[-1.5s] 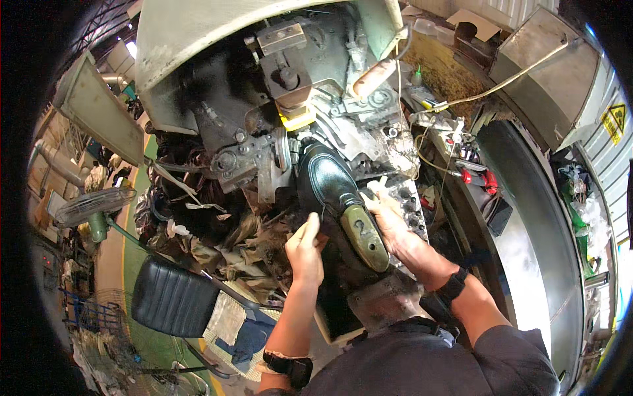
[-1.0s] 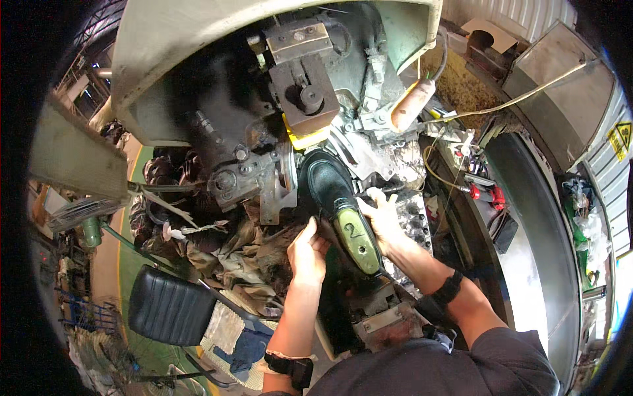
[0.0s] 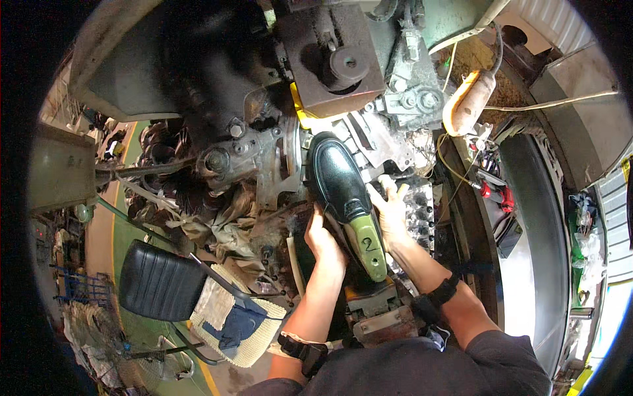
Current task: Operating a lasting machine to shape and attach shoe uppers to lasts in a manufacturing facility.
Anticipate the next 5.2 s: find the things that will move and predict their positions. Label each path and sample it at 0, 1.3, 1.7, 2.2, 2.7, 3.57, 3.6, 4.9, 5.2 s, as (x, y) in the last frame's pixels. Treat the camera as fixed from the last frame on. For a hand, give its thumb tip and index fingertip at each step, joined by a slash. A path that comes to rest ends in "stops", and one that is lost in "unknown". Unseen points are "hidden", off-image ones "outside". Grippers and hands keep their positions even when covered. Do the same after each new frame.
black leather shoe on green last: (346, 201) (362, 234) (362, 234) (362, 234) (362, 234) (362, 234) (362, 234) (312, 200) (447, 241)
black leather shoe on green last: hidden outside (418, 393) (549, 347) (544, 379) (558, 382) stops
left hand: (316, 203)/(329, 197) (232, 322)/(229, 304) (260, 270)/(278, 251) (496, 263)/(492, 265) (471, 302)/(466, 294) (487, 258)/(495, 236) (488, 256)/(498, 233) (314, 214)/(284, 201) (417, 234)/(404, 219)
right hand: (367, 188)/(382, 176) (383, 329)/(381, 296) (396, 360)/(436, 331) (501, 340)/(518, 315) (529, 382)/(526, 382) (499, 352)/(508, 351) (499, 352)/(507, 352) (503, 276)/(505, 266) (513, 273)/(514, 269)

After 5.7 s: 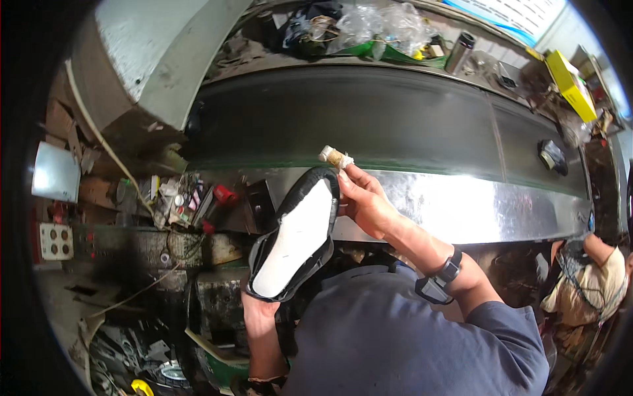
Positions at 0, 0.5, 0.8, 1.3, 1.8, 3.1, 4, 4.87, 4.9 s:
black leather shoe on green last: (295, 236) (309, 226) (352, 211) (368, 229) (362, 235) (457, 147) (480, 149) stops
black leather shoe upper: (195, 119) (195, 119) (195, 119) (195, 119) (195, 119) (195, 119) (311, 142) (378, 168) (385, 171)
left hand: (255, 263)/(268, 250) (246, 194)/(253, 188) (350, 186)/(348, 173) (336, 193)/(366, 192) (332, 205)/(340, 177) (259, 186)/(253, 179) (206, 129)/(197, 129) (272, 166)/(273, 145) (285, 172)/(287, 152)
right hand: (338, 175)/(328, 162) (365, 239)/(371, 187) (355, 242)/(370, 201) (376, 273)/(385, 208) (353, 246)/(351, 203) (486, 141)/(489, 138) (348, 158)/(368, 159) (421, 191)/(408, 185) (427, 196)/(413, 190)

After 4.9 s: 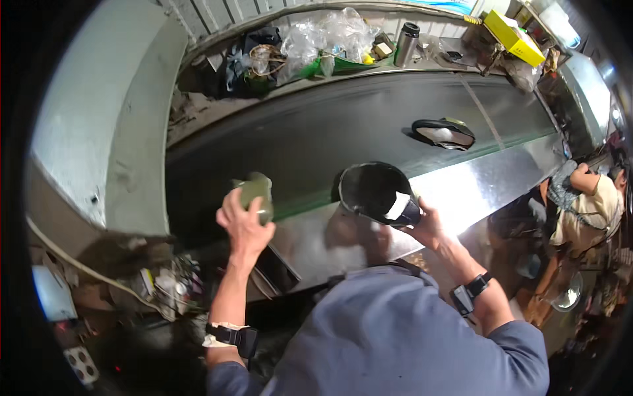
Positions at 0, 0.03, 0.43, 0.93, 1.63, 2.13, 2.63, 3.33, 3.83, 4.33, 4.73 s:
black leather shoe upper: (379, 194) (387, 195) (419, 198) (360, 224) (376, 242) (361, 285) outside outside outside outside outside
green plastic shoe last: (255, 196) (269, 200) (360, 223) (384, 246) (403, 264) (404, 302) outside outside outside outside outside
left hand: (266, 224)/(259, 203) (282, 226)/(277, 206) (407, 271)/(405, 262) (329, 189)/(325, 194) (358, 218)/(343, 223) (327, 263)/(315, 269) outside outside outside outside outside
right hand: (418, 196)/(402, 193) (424, 198)/(408, 196) (456, 203)/(446, 194) (385, 266)/(403, 235) (408, 281)/(403, 246) (373, 268)/(365, 247) outside outside outside outside outside

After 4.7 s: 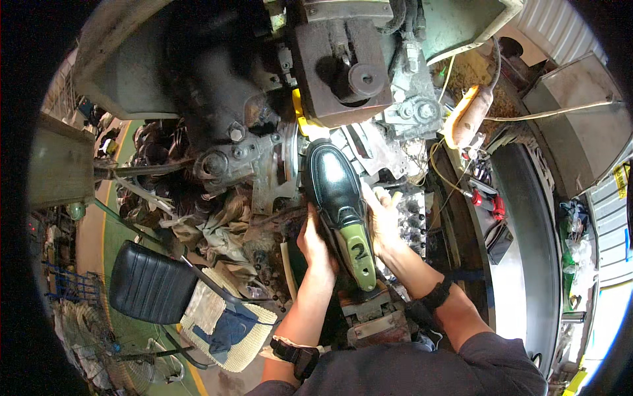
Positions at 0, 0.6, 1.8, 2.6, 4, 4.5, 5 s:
black leather shoe upper: (334, 186) (342, 184) (346, 160) (347, 156) (349, 201) (350, 207) (335, 178)
green plastic shoe last: (357, 253) (364, 251) (365, 196) (362, 190) (346, 240) (352, 245) (343, 217)
left hand: (309, 206)/(324, 205) (242, 279)/(246, 276) (388, 227)/(330, 203) (376, 233)/(328, 199) (335, 204)/(350, 201) (341, 218)/(356, 207) (292, 253)/(303, 241)
right hand: (367, 187)/(378, 191) (435, 220)/(436, 211) (408, 227)/(414, 226) (404, 225)/(410, 228) (405, 234)/(409, 231) (410, 232)/(412, 225) (333, 257)/(362, 218)

